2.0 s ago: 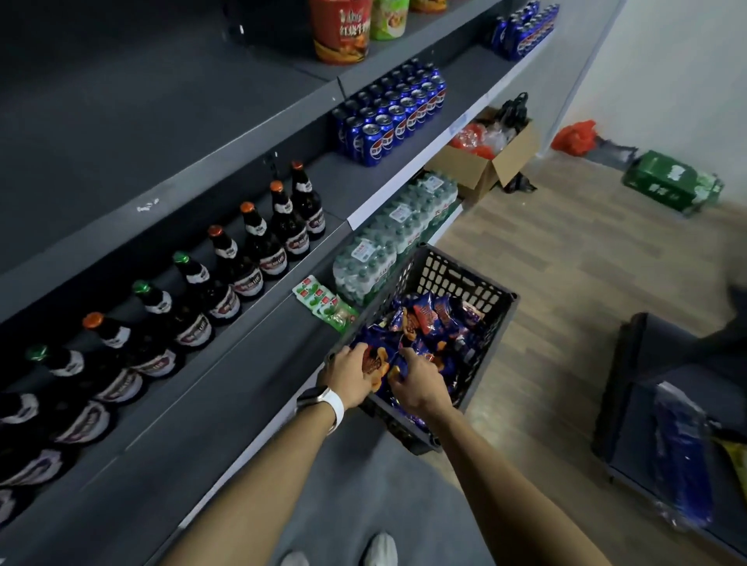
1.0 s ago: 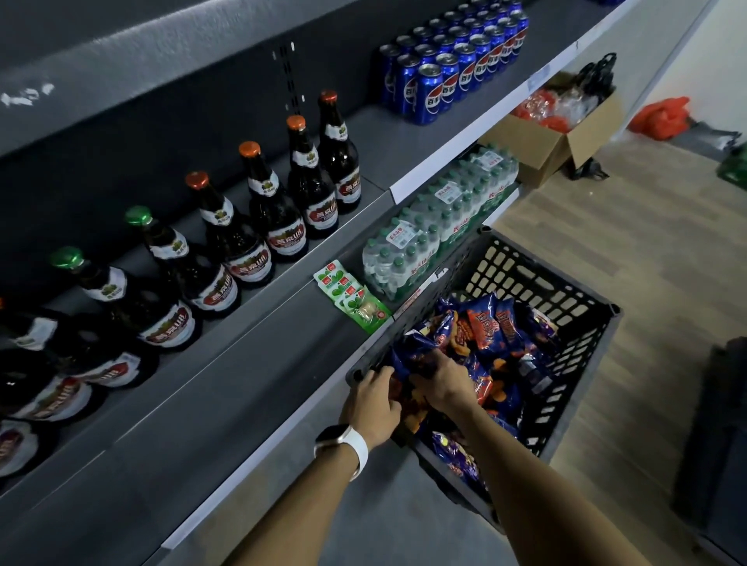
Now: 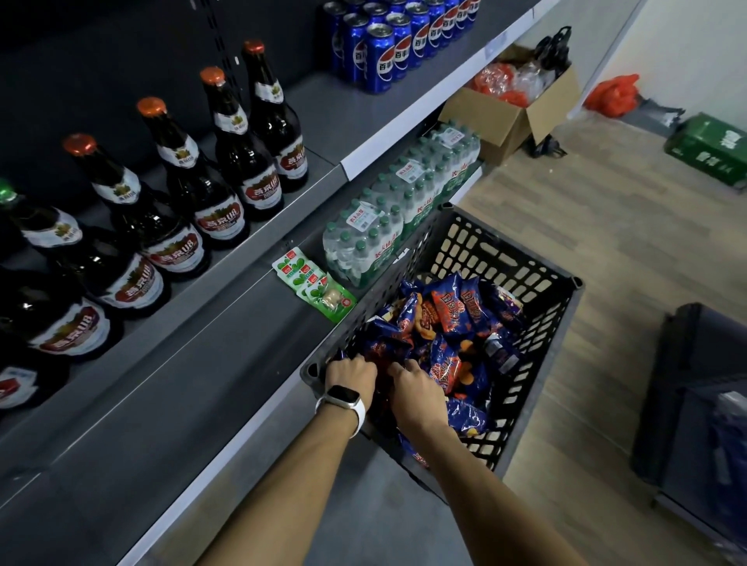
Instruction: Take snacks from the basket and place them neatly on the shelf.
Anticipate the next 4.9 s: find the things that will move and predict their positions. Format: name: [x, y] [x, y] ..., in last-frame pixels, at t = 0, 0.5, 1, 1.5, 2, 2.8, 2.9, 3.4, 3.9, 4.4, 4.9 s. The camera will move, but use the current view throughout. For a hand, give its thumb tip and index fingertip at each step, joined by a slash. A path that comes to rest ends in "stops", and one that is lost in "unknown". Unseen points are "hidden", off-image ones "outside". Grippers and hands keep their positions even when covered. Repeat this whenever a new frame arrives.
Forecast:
bunch of blue chip bags: [381, 371] [380, 370] [402, 362] [418, 376] [391, 359] [397, 339] [402, 339] [371, 314] outside hidden hidden
left hand: [357, 368]/[362, 369] [358, 366]/[363, 374] [398, 395]/[394, 410] [392, 380]/[410, 353] [392, 369]/[370, 344] [396, 338]/[377, 319] [400, 337]/[382, 313] [367, 317]/[343, 292] outside unknown
right hand: [399, 378]/[392, 370] [394, 376]/[390, 366] [399, 405]/[407, 402] [427, 383]/[440, 373] [424, 367]/[428, 353] [427, 347]/[455, 316] [438, 344]/[459, 318] [392, 315]/[430, 295] outside/[3, 74] unknown

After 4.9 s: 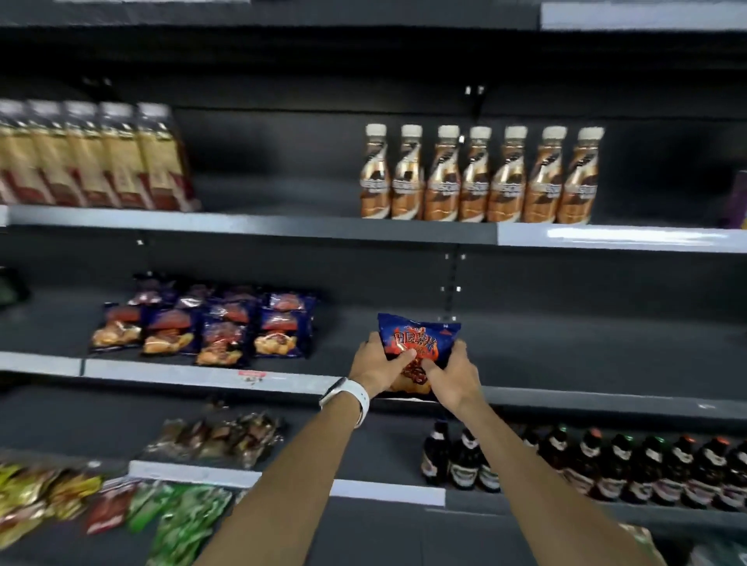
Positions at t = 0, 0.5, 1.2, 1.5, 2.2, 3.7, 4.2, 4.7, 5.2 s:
bunch of blue chip bags: [416, 351] [309, 342] [300, 323] [316, 320] [346, 315] [348, 309] [348, 313] stops
left hand: [416, 351]/[393, 345] [301, 338]/[281, 333] [294, 316]/[276, 317] [310, 315]/[293, 315] [342, 311]/[331, 311] [349, 311]/[340, 302] [348, 321]/[336, 309] [338, 327]/[326, 317] [337, 330]/[327, 318]
right hand: [426, 359]/[439, 347] [314, 337]/[327, 330] [302, 320]/[313, 318] [317, 317]/[329, 316] [350, 310]/[361, 310] [348, 310]/[359, 304] [349, 314]/[360, 307] [348, 327]/[367, 320] [349, 329]/[366, 320]

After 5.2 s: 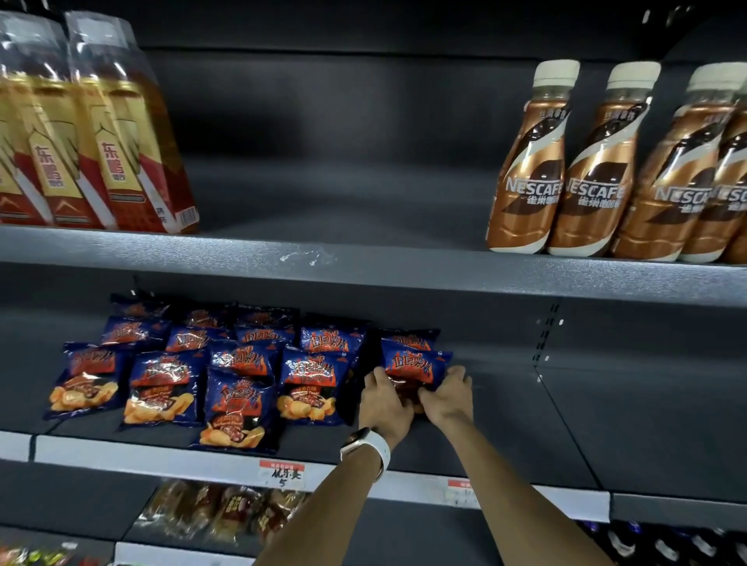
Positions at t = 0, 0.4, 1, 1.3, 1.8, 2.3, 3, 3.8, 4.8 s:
blue chip bag: [237, 414] [237, 414] [233, 400] [233, 402] [235, 403] [244, 398] [417, 382] [402, 384] [389, 397]
left hand: [405, 397]/[387, 376] [348, 403]/[334, 377] [210, 447]/[201, 393] [229, 448]/[220, 395] [233, 443]/[208, 399] [219, 416]/[221, 416] [408, 405]/[401, 384] [395, 414]/[381, 382] [354, 451]/[352, 414]
right hand: [420, 392]/[442, 376] [357, 392]/[382, 368] [200, 414]/[230, 391] [197, 409]/[232, 397] [198, 414]/[238, 399] [211, 416]/[248, 397] [411, 390]/[423, 377] [397, 406]/[401, 388] [361, 417]/[384, 394]

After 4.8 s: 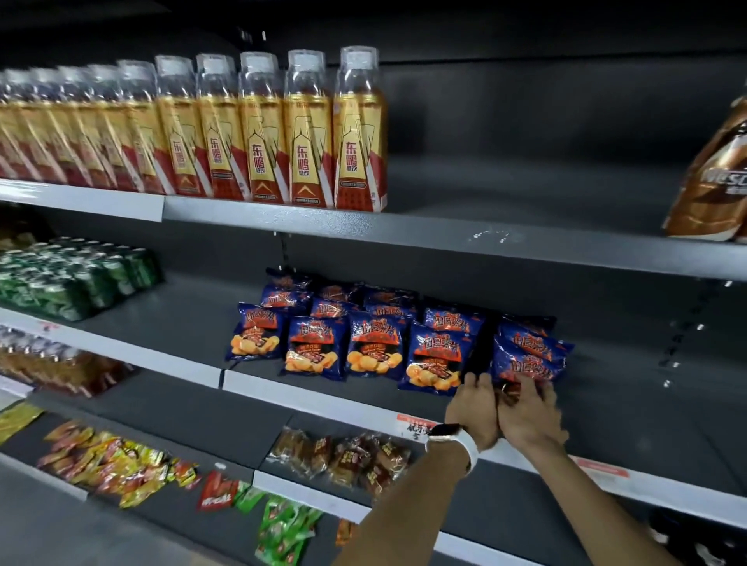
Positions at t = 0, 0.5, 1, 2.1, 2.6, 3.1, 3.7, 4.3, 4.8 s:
blue chip bag: [525, 372] [522, 384] [550, 407] hidden hidden hidden hidden hidden hidden
left hand: [488, 416]/[484, 385] [533, 428]/[531, 402] outside unknown
right hand: [495, 388]/[514, 371] [530, 418]/[547, 400] outside unknown

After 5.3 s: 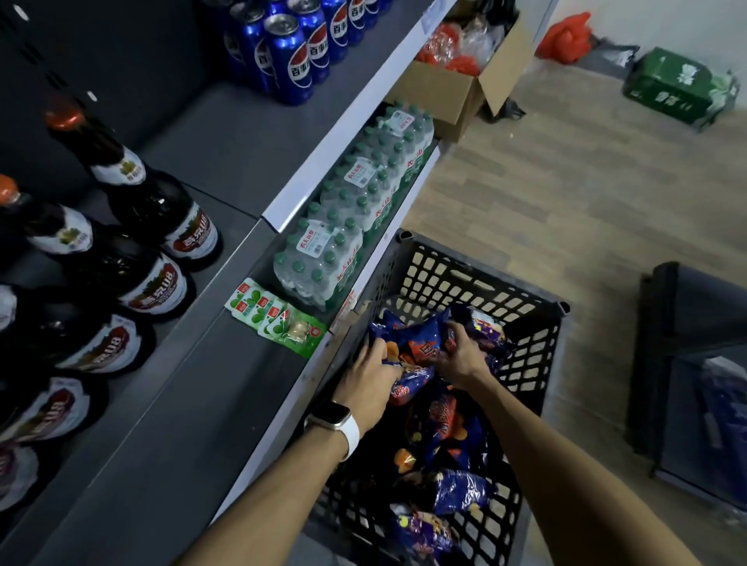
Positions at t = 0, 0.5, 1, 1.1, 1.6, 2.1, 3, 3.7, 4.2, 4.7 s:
bunch of blue chip bags: [412, 347] [417, 350] [433, 365] [439, 363] [462, 357] [464, 342] [443, 238] hidden hidden hidden
left hand: [387, 372]/[394, 366] [383, 383]/[396, 353] [422, 368]/[429, 341] [425, 363]/[430, 329] [469, 328]/[426, 274] [463, 293]/[414, 272] [406, 168]/[395, 245] unknown
right hand: [417, 358]/[442, 323] [413, 365]/[437, 328] [458, 361]/[461, 310] [469, 361]/[469, 311] [517, 332]/[518, 319] [631, 196]/[517, 292] [531, 200]/[472, 218] unknown

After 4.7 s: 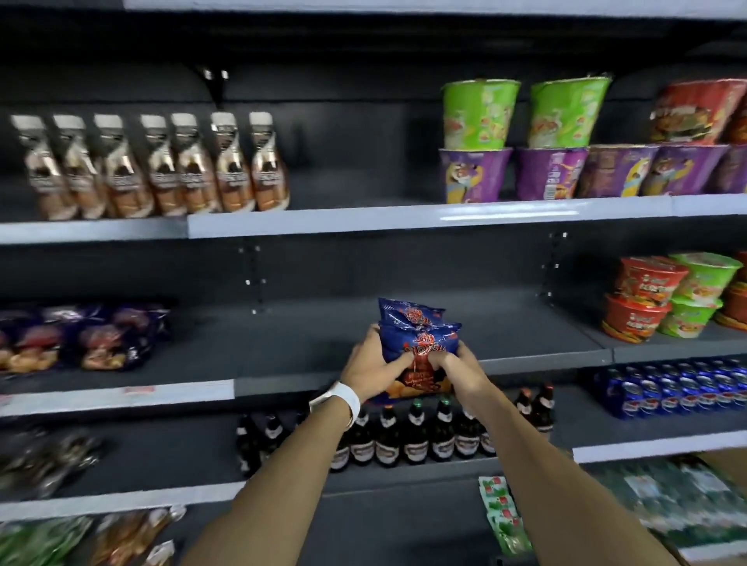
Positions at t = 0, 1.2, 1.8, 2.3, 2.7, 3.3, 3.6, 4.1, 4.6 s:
bunch of blue chip bags: [418, 351] [102, 358] [175, 332] [189, 314] [179, 316] [178, 313] [173, 317] [180, 317] [170, 315]
left hand: [414, 355]/[395, 339] [87, 353]/[87, 337] [165, 327]/[162, 313] [177, 306]/[181, 303] [167, 304]/[170, 304] [168, 308]/[152, 301] [165, 318]/[150, 311] [175, 319]/[153, 312] [162, 323]/[143, 311]
right hand: [429, 363]/[428, 350] [112, 358]/[121, 342] [180, 336]/[194, 320] [192, 320]/[205, 304] [178, 320]/[194, 304] [175, 320]/[193, 309] [162, 326]/[187, 319] [178, 336]/[196, 326] [166, 331]/[195, 321]

